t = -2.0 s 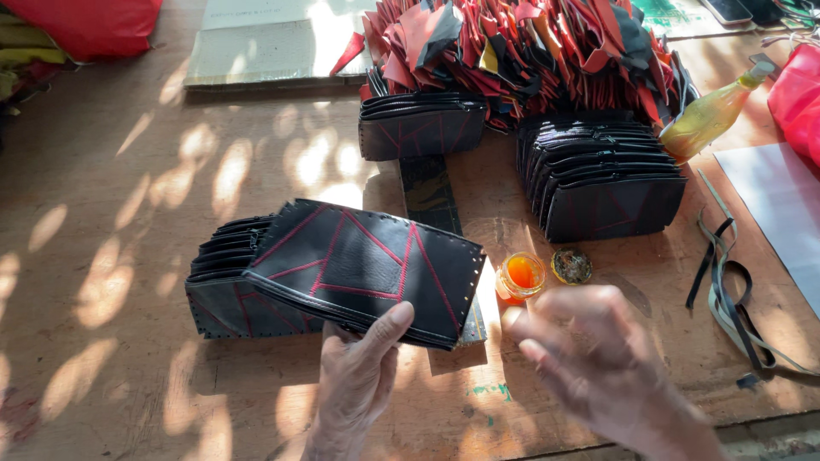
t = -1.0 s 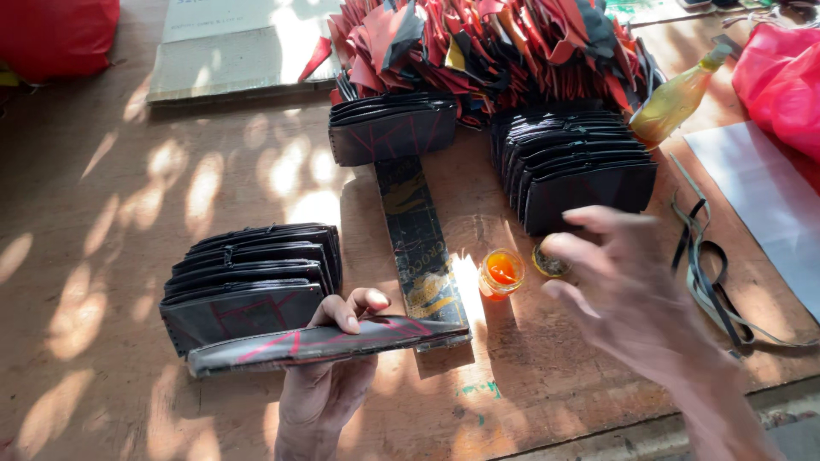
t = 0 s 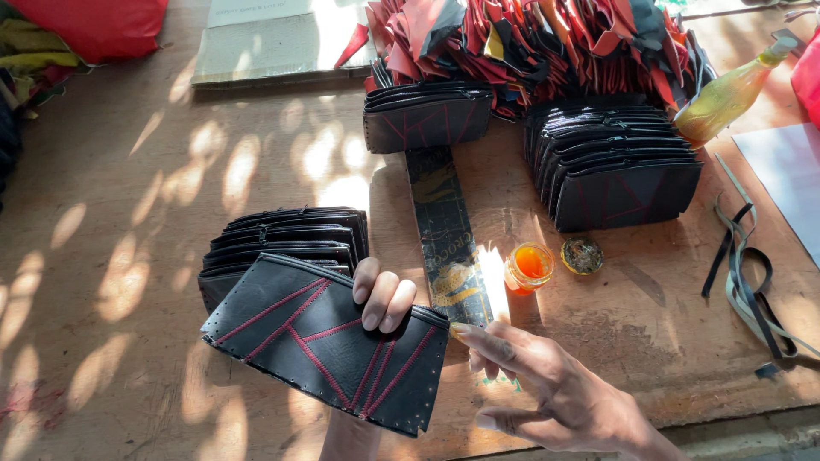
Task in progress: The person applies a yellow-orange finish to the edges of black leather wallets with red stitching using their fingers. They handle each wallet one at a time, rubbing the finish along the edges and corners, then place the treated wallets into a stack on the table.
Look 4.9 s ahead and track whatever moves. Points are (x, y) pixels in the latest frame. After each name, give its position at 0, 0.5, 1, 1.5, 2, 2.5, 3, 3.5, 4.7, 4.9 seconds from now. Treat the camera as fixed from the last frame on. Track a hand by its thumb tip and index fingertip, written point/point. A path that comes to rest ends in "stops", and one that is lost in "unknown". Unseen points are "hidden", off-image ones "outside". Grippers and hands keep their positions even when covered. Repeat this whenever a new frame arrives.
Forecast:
black leather wallet with red stitching: (329, 343) (330, 342) (331, 343) (327, 330) (325, 318) (320, 311) (267, 299) (444, 127) (431, 135) (433, 134)
left hand: (338, 272)/(351, 294) (341, 270)/(354, 289) (339, 273)/(355, 288) (340, 268)/(356, 281) (344, 262)/(360, 273) (340, 262)/(355, 269) (248, 255)/(322, 238) (425, 118)/(430, 102) (416, 134)/(417, 98) (410, 132)/(411, 98)
right hand: (480, 426)/(460, 329) (484, 415)/(474, 339) (485, 420)/(462, 327) (475, 405)/(454, 353) (479, 393)/(459, 361) (471, 399)/(450, 361) (463, 406)/(439, 350) (468, 406)/(443, 364) (488, 404)/(466, 356) (489, 396)/(470, 348)

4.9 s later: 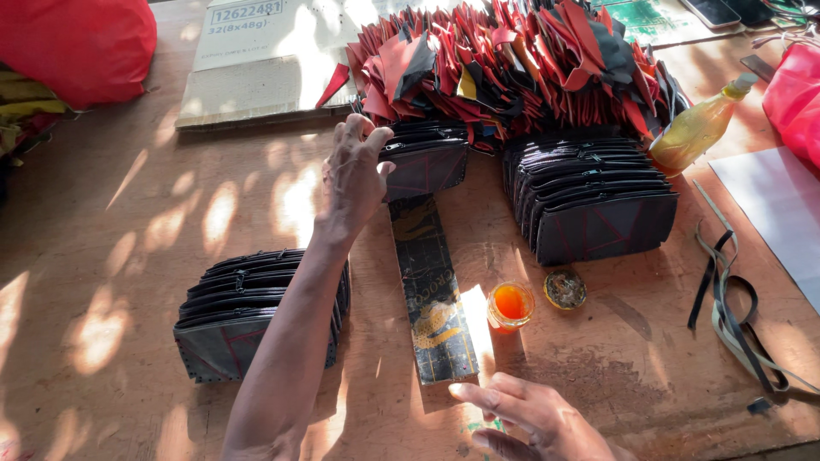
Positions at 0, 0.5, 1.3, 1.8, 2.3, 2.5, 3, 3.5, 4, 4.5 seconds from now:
black leather wallet with red stitching: (243, 348) (243, 348) (243, 348) (246, 376) (362, 410) (378, 414) (384, 426) (404, 433) (409, 446) (411, 449)
left hand: (393, 166)/(392, 134) (443, 204)/(439, 198) (359, 338)/(348, 310) (295, 359)/(275, 335) (356, 384)/(351, 378) (378, 372)/(385, 360) (390, 366)/(403, 349) (400, 395)/(393, 358) (410, 402)/(403, 363) (412, 403)/(405, 366)
right hand: (479, 436)/(458, 387) (466, 452)/(445, 411) (540, 425)/(526, 366) (505, 341)/(498, 297) (543, 342)/(557, 305) (634, 295)/(722, 211) outside/(447, 377) (470, 430)/(464, 354) (466, 436)/(459, 365) (468, 436)/(461, 368)

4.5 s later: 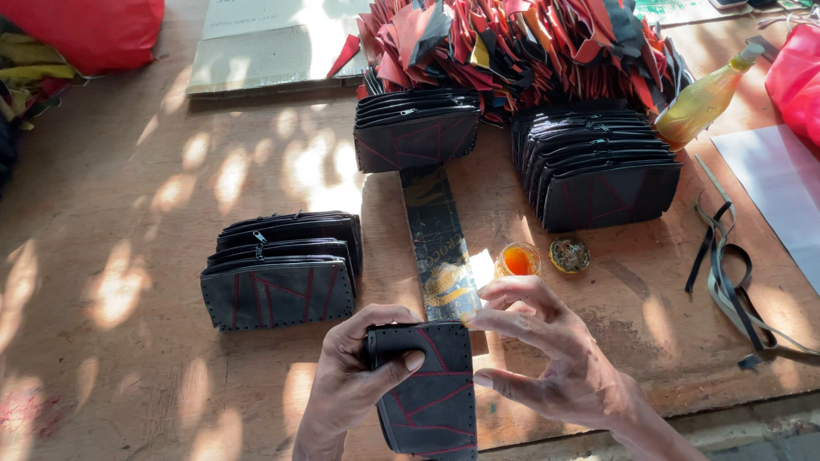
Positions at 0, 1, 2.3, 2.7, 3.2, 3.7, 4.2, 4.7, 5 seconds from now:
black leather wallet with red stitching: (427, 388) (422, 393) (413, 331) (411, 329) (411, 331) (409, 332) (396, 351) (411, 397) (416, 403)
left hand: (422, 358)/(416, 324) (429, 363)/(425, 331) (416, 352)/(426, 334) (414, 358)/(427, 343) (423, 367)/(439, 350) (427, 364)/(438, 347) (409, 353)/(409, 335) (409, 374)/(404, 339) (409, 367)/(407, 337)
right hand: (476, 386)/(471, 322) (483, 375)/(475, 332) (482, 449)/(450, 317) (473, 435)/(463, 326) (505, 432)/(458, 332) (469, 439)/(468, 335) (527, 425)/(501, 337) (479, 416)/(455, 338) (482, 399)/(460, 338)

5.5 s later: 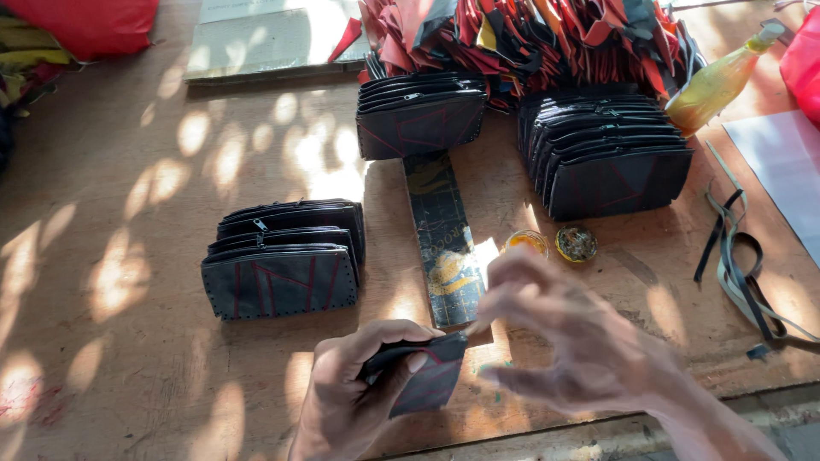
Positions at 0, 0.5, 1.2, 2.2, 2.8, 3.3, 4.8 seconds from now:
black leather wallet with red stitching: (416, 371) (323, 342) (324, 322) (323, 330) (355, 374) (328, 363) (343, 312)
left hand: (422, 357)/(423, 333) (365, 386)/(353, 345) (391, 363)/(371, 322) (392, 357)/(377, 328) (380, 366)/(378, 341) (373, 349)/(357, 333) (410, 346)/(385, 316)
right hand: (481, 379)/(477, 315) (537, 298)/(530, 252) (591, 281)/(634, 226) (487, 355)/(488, 303) (525, 412)/(445, 300) (514, 400)/(450, 291) (498, 287)/(560, 229)

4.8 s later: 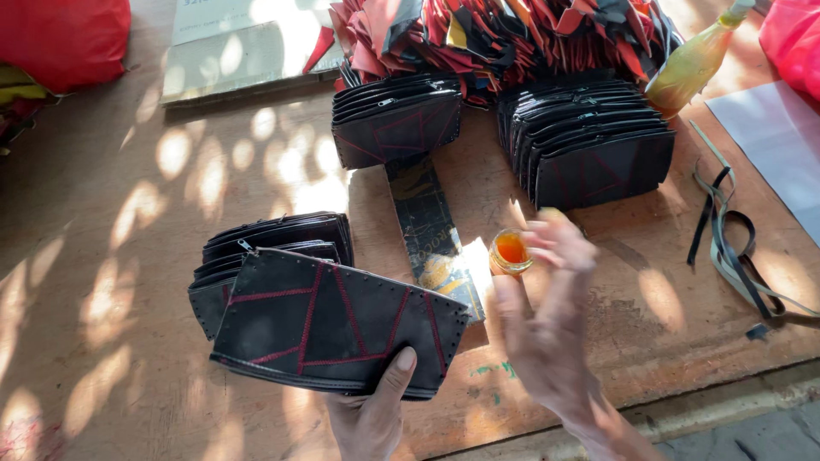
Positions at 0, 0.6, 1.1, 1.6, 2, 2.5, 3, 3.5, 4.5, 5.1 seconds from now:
black leather wallet with red stitching: (337, 325) (306, 311) (374, 350) (408, 365) (415, 358) (413, 360) (416, 366) (416, 351) (405, 326) (413, 332)
left hand: (407, 354)/(380, 325) (302, 350)/(290, 300) (343, 341)/(364, 296) (399, 336)/(430, 309) (414, 323)/(444, 299) (416, 328)/(443, 302) (418, 333)/(445, 305) (416, 320)/(438, 294) (400, 304)/(428, 275) (419, 304)/(439, 275)
right hand: (487, 289)/(544, 224) (539, 297)/(525, 242) (532, 290)/(508, 244) (559, 322)/(560, 234) (480, 389)/(459, 290) (480, 343)/(456, 278) (475, 376)/(447, 292) (477, 401)/(450, 340) (551, 293)/(528, 246) (472, 404)/(451, 287)

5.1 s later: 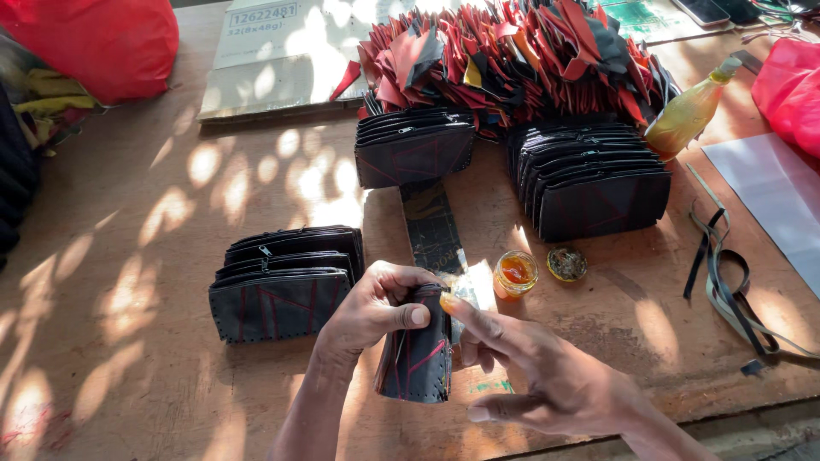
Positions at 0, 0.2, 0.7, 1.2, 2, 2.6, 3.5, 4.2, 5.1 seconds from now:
black leather wallet with red stitching: (416, 344) (411, 343) (417, 333) (415, 336) (415, 367) (398, 369) (396, 362) (384, 346) (382, 330)
left hand: (424, 316)/(445, 292) (417, 315)/(434, 300) (421, 297)/(433, 293) (423, 301)/(433, 297) (440, 328)/(457, 322) (456, 337)/(453, 323) (452, 331)/(442, 323) (442, 316)/(436, 297) (419, 296)/(415, 291)
right hand: (470, 417)/(456, 301) (477, 428)/(445, 351) (498, 373)/(464, 346) (492, 379)/(457, 343) (495, 343)/(468, 311) (542, 326)/(489, 316) (522, 363)/(488, 323) (518, 413)/(478, 385) (519, 387)/(486, 356)

